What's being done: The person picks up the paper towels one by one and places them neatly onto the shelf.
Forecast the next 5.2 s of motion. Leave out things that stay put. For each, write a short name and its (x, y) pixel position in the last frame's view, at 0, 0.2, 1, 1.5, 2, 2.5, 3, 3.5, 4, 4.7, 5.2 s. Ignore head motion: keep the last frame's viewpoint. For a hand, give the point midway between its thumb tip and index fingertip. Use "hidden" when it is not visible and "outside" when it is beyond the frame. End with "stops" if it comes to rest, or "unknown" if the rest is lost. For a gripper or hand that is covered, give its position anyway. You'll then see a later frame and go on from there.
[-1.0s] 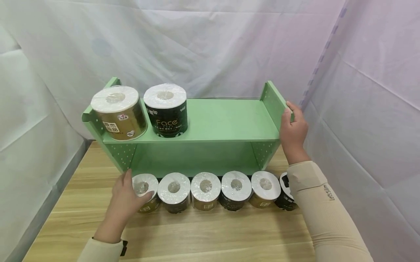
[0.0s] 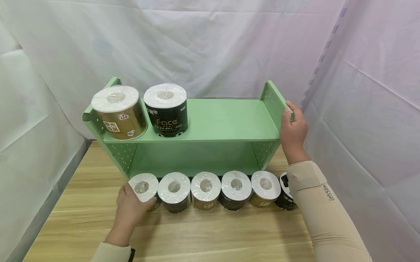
gold-wrapped paper roll: (144, 191) (144, 191) (144, 191) (144, 191) (143, 191) (142, 192) (141, 193) (140, 193) (140, 192) (138, 187) (138, 183)
left hand: (138, 194) (137, 194) (138, 193) (138, 192) (138, 192) (135, 192) (134, 194) (133, 194) (132, 193) (129, 188) (131, 184)

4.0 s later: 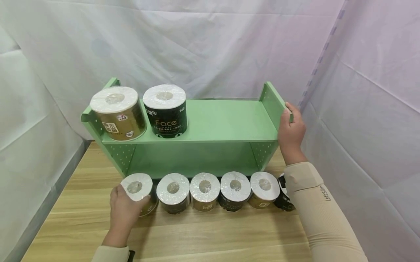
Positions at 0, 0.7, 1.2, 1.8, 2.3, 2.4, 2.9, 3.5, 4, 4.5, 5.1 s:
gold-wrapped paper roll: (139, 193) (136, 188) (137, 184) (134, 178) (133, 177) (134, 177) (141, 176) (153, 175) (167, 167) (180, 159) (188, 142)
left hand: (131, 194) (128, 189) (130, 185) (128, 180) (127, 179) (128, 179) (134, 176) (145, 173) (160, 166) (171, 156) (185, 141)

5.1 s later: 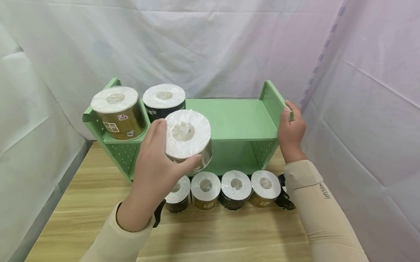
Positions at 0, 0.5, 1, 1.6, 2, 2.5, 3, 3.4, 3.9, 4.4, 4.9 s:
gold-wrapped paper roll: (188, 141) (197, 132) (205, 123) (211, 116) (214, 113) stops
left hand: (185, 140) (193, 130) (202, 120) (210, 111) (213, 107) (214, 104) (214, 103) (214, 103) (213, 101) stops

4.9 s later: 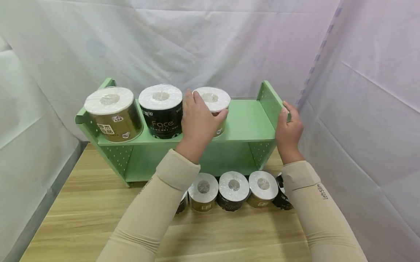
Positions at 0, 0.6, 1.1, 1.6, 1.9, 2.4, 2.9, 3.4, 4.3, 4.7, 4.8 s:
left hand: (210, 99) (212, 100) (211, 108) (205, 122) (195, 130) (175, 138) (138, 137) (105, 131) (72, 111) (70, 104) (71, 104)
right hand: (287, 105) (287, 105) (287, 104) (287, 105) (287, 107) (290, 110) (290, 119) (283, 130) (255, 148) (243, 150) (241, 150)

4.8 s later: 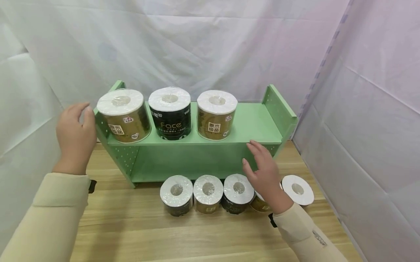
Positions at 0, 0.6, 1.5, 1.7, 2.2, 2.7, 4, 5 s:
left hand: (84, 104) (93, 103) stops
right hand: (247, 152) (228, 156) (194, 169) (189, 173) (181, 181) (175, 188) (170, 193) (169, 193)

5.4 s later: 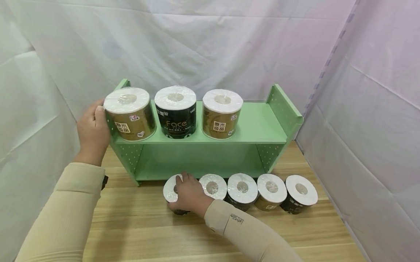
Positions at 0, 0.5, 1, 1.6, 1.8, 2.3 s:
right hand: (173, 195) (172, 196) (169, 191) (168, 189) (168, 188) (172, 186)

